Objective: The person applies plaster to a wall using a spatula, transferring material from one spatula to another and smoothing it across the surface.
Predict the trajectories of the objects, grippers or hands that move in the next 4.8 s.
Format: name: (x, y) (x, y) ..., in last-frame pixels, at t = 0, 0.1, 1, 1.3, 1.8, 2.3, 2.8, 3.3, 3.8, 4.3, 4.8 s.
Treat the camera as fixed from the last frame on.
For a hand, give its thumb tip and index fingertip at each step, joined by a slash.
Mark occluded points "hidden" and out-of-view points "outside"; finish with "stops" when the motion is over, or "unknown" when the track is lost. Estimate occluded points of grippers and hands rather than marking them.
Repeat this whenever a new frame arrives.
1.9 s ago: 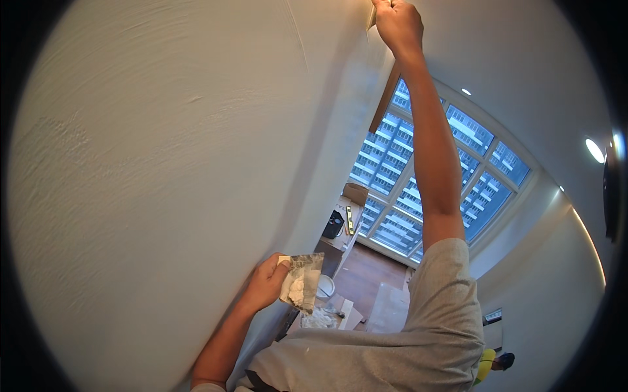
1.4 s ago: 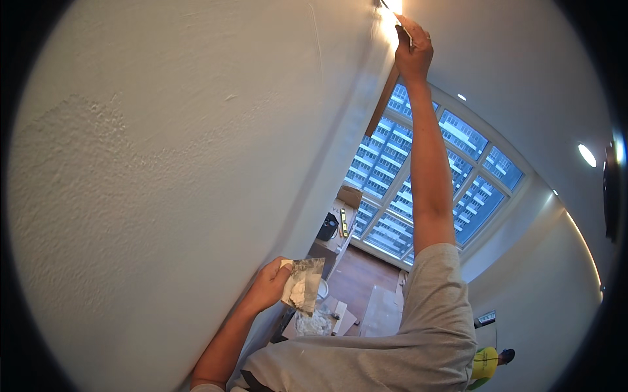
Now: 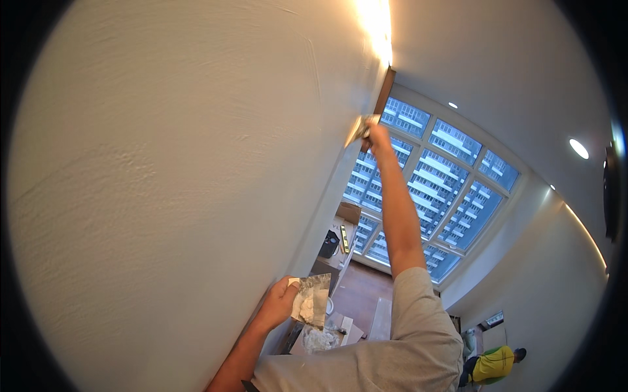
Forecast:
wide metal putty spatula: (362, 128) (375, 92) (398, 29) (404, 47) (361, 104) (310, 241) (328, 208) (383, 52) (431, 49) (351, 116) (300, 258)
right hand: (365, 120)/(361, 124) (376, 87)/(371, 93) (397, 38)/(397, 24) (394, 33)/(393, 22) (373, 121)/(366, 106) (308, 250)/(312, 240) (335, 197)/(328, 201) (379, 44)/(380, 50) (414, 30)/(409, 14) (362, 138)/(356, 117) (305, 269)/(305, 257)

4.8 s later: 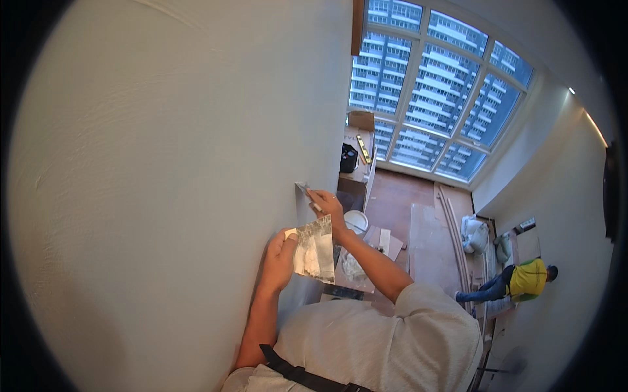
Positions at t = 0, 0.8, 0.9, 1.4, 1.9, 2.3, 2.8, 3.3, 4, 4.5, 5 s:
wide metal putty spatula: (313, 248) (317, 248) (324, 257) (307, 248) (300, 253) (301, 256) (302, 257) (309, 249) (304, 256) stops
wide metal putty spatula: (305, 192) (364, 218) (357, 222) (351, 153) (350, 81) (351, 35) (340, 17) (349, 97) (346, 164) (340, 150) (340, 149)
left hand: (294, 235)/(303, 234) (299, 236)/(310, 234) (310, 240)/(319, 238) (286, 230)/(295, 227) (284, 237)/(291, 237) (286, 239)/(293, 240) (287, 240)/(294, 242) (297, 232)/(303, 235) (290, 240)/(296, 240) stops
right hand: (314, 203)/(311, 189) (369, 227)/(360, 221) (364, 220)/(349, 216) (358, 153)/(352, 151) (356, 88)/(355, 84) (360, 39)/(358, 37) (348, 22)/(348, 20) (359, 102)/(352, 101) (351, 165)/(347, 161) (344, 152)/(340, 148) (344, 150)/(341, 146)

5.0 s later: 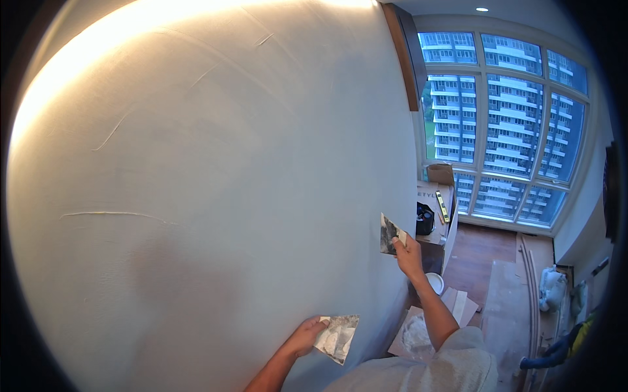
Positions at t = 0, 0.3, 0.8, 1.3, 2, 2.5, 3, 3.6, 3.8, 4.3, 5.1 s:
wide metal putty spatula: (338, 337) (335, 337) (336, 339) (336, 336) (367, 332) (357, 327) (313, 365) outside outside outside outside
wide metal putty spatula: (391, 235) (389, 243) (402, 283) (389, 290) (370, 345) (372, 326) (337, 340) (300, 344) (282, 342) (274, 339) (275, 338)
left hand: (327, 321)/(334, 322) (325, 320)/(332, 322) (327, 321)/(335, 323) (326, 319)/(334, 322) (358, 319)/(356, 324) (337, 325)/(346, 321) (290, 365)/(295, 355) outside/(259, 390) outside outside outside
right hand: (395, 238)/(394, 231) (395, 243)/(391, 239) (413, 280)/(406, 277) (395, 290)/(391, 287) (372, 335)/(367, 334) (386, 338)/(379, 327) (350, 340)/(341, 334) (301, 338)/(301, 335) (286, 336)/(285, 333) (280, 334)/(277, 335) (278, 332)/(276, 335)

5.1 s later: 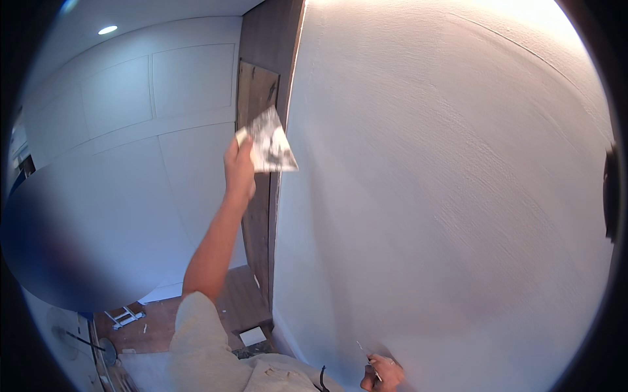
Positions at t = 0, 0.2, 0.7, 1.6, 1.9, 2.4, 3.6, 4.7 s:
wide metal putty spatula: (268, 143) (272, 92) (292, 75) (262, 103) (293, 114) (293, 130) (251, 179) (284, 84)
wide metal putty spatula: (368, 357) (367, 360) (348, 362) (349, 357) (352, 357) (349, 337) (331, 326) (327, 334)
left hand: (248, 136)/(256, 134) (257, 83)/(254, 86) (289, 73)/(284, 70) (258, 100)/(254, 95) (287, 125)/(285, 113) (287, 146)/(286, 132) (240, 177)/(242, 177) (273, 65)/(278, 72)
right hand: (374, 362)/(371, 360) (371, 363)/(368, 361) (358, 370)/(361, 368) (356, 367)/(358, 365) (360, 365)/(363, 363) (355, 345)/(359, 341) (338, 334)/(340, 331) (338, 346)/(339, 343)

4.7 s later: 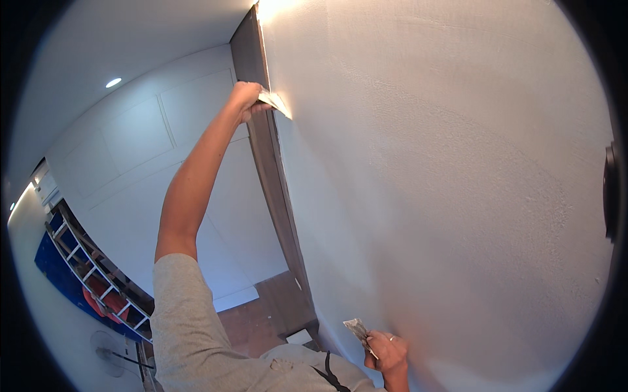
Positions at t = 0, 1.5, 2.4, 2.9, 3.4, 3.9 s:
wide metal putty spatula: (276, 103) (309, 37) (270, 20) (319, 33) (280, 25) (310, 13)
wide metal putty spatula: (358, 332) (367, 342) (364, 342) (366, 344) stops
left hand: (260, 87)/(266, 93) (304, 58)/(299, 38) (269, 29)/(263, 20) (326, 51)/(317, 35) (266, 36)/(270, 24) (308, 24)/(311, 8)
right hand: (370, 342)/(370, 339) (375, 349)/(376, 349) stops

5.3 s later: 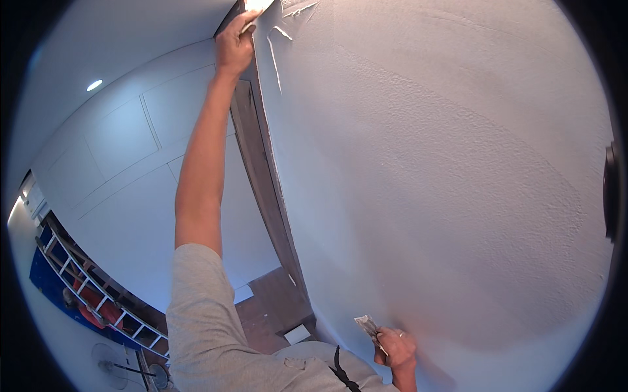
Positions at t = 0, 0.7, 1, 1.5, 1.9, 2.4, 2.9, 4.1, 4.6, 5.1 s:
wide metal putty spatula: (257, 11) (295, 156) (310, 216) (261, 50) (258, 19) (283, 131) (302, 229) outside outside outside
left hand: (251, 25)/(257, 11) (289, 177)/(296, 159) (311, 230)/(312, 216) (245, 71)/(251, 53) (254, 26)/(259, 12) (272, 148)/(278, 133) (293, 237)/(294, 228) outside outside outside

